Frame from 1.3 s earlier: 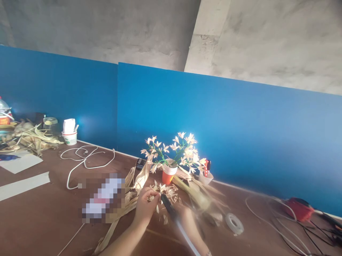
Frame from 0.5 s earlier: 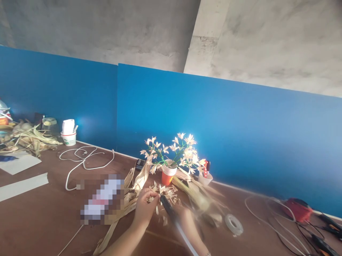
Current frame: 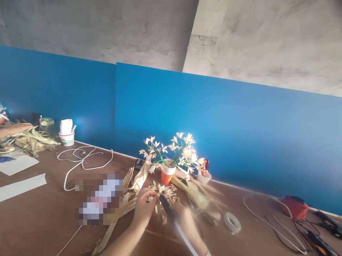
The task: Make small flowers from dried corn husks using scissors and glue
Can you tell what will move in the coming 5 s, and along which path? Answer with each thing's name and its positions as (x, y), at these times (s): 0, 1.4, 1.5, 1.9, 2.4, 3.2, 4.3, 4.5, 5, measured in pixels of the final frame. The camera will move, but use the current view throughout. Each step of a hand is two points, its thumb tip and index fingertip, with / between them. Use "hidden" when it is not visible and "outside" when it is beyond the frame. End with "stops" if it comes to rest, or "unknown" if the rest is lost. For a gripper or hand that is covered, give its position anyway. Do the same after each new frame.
black and orange hot glue gun: (168, 209) (184, 218) (191, 219) (235, 230) (232, 229) stops
small corn husk flower: (157, 195) (160, 197) (156, 195) (155, 193) (156, 196) (157, 197) (163, 200) (163, 200) (161, 196)
small corn husk petal: hidden hidden hidden hidden (170, 212) (168, 197) (166, 199) (166, 199) hidden
left hand: (158, 194)/(158, 199) (160, 196)/(160, 201) (158, 193)/(157, 197) (157, 192)/(156, 196) (157, 194)/(157, 198) (158, 196)/(158, 200) (158, 201)/(161, 204) (159, 201)/(161, 204) (159, 197)/(160, 201)
right hand: (172, 216)/(169, 222) (180, 228)/(182, 228) (193, 226)/(193, 226) (240, 244)/(234, 222) (176, 213)/(171, 213) (171, 198)/(165, 198) (170, 198)/(165, 201) (171, 198)/(165, 200) (176, 193)/(171, 188)

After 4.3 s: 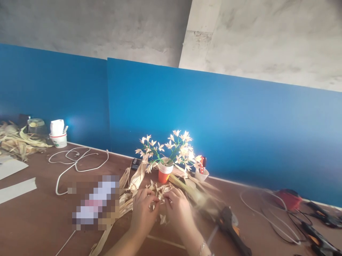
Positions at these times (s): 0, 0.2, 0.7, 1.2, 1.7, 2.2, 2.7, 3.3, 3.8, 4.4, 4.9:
small corn husk flower: (161, 200) (161, 199) (159, 196) (160, 197) (160, 198) (161, 197) (163, 193) (162, 198) (164, 197) (165, 200) (163, 204)
left hand: (156, 201)/(159, 203) (156, 201)/(159, 204) (156, 196)/(158, 201) (156, 196)/(158, 199) (155, 197)/(158, 200) (156, 198)/(159, 201) (161, 196)/(159, 201) (161, 197)/(161, 202) (162, 200)/(164, 197) (163, 203)/(163, 207) (162, 206)/(160, 211)
right hand: (168, 197)/(163, 201) (169, 197)/(163, 200) (173, 192)/(168, 187) (167, 199)/(164, 195) (168, 198)/(166, 200) (168, 195)/(168, 197) (171, 187)/(169, 193) (164, 194)/(165, 204) (168, 194)/(168, 204) (169, 200)/(170, 208) (166, 202)/(168, 209)

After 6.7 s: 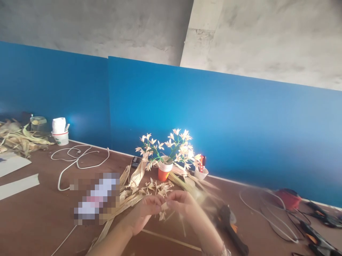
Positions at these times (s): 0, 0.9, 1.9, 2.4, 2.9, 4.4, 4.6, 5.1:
small corn husk flower: (164, 206) (163, 207) (162, 207) (162, 202) (159, 199) (166, 207) stops
left hand: (163, 209)/(161, 212) (164, 215)/(160, 218) (163, 215)/(159, 216) (161, 203)/(160, 208) (159, 198)/(161, 202) (167, 211)/(162, 216) (167, 209)/(164, 215) (164, 206)/(163, 213)
right hand: (166, 202)/(168, 206) (170, 217)/(166, 215) (168, 216)/(161, 218) (164, 199)/(166, 209) (164, 194)/(160, 207) (167, 205)/(169, 211) (167, 203)/(170, 209) (165, 198)/(166, 207)

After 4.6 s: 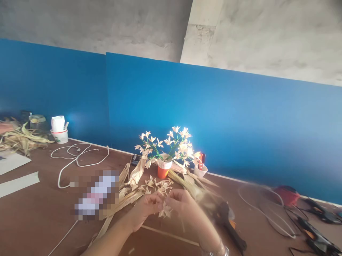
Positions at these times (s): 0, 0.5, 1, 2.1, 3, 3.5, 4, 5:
small corn husk flower: (165, 203) (164, 202) (164, 196) (161, 190) (157, 189) (158, 188) (163, 188) (151, 187)
left hand: (165, 205)/(163, 211) (163, 203)/(162, 209) (163, 197)/(165, 203) (160, 193)/(158, 199) (155, 192)/(155, 197) (156, 188)/(155, 194) (158, 190)/(162, 190) (146, 185)/(151, 188)
right hand: (166, 200)/(169, 206) (164, 195)/(165, 204) (166, 193)/(169, 201) (164, 191)/(169, 202) (160, 194)/(156, 198) (166, 185)/(165, 192) (169, 187)/(172, 196) unknown

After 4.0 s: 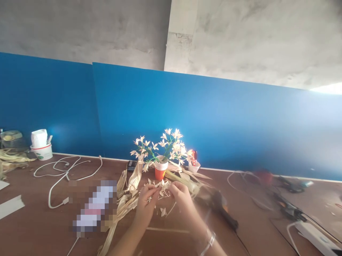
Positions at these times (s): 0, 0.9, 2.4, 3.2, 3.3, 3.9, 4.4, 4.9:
small corn husk flower: (163, 188) (151, 189) (154, 192) (159, 194) (159, 195) (166, 199) (168, 201) (160, 191)
left hand: (159, 191)/(162, 190) (146, 188)/(151, 191) (154, 191)/(150, 200) (158, 192)/(158, 200) (159, 192)/(158, 200) (166, 199)/(164, 195) (163, 198)/(164, 202) (158, 194)/(159, 198)

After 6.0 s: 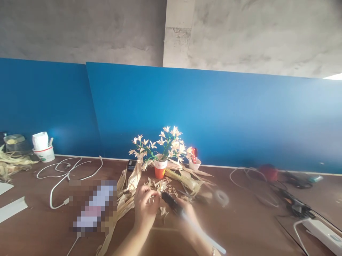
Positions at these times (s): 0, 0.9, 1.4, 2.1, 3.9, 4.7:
black and orange hot glue gun: (174, 206) (174, 205) (174, 205) (174, 205) (196, 209) (203, 206)
small corn husk flower: (159, 195) (158, 194) (159, 194) (159, 193) (165, 193) (158, 188)
left hand: (157, 193)/(159, 197) (157, 193)/(159, 197) (157, 193)/(159, 197) (157, 193)/(159, 197) (163, 196)/(164, 200) (154, 190)/(155, 192)
right hand: (170, 210)/(170, 212) (172, 214)/(173, 215) (174, 215)/(175, 216) (174, 215)/(175, 216) (195, 212)/(197, 213) (199, 204)/(195, 202)

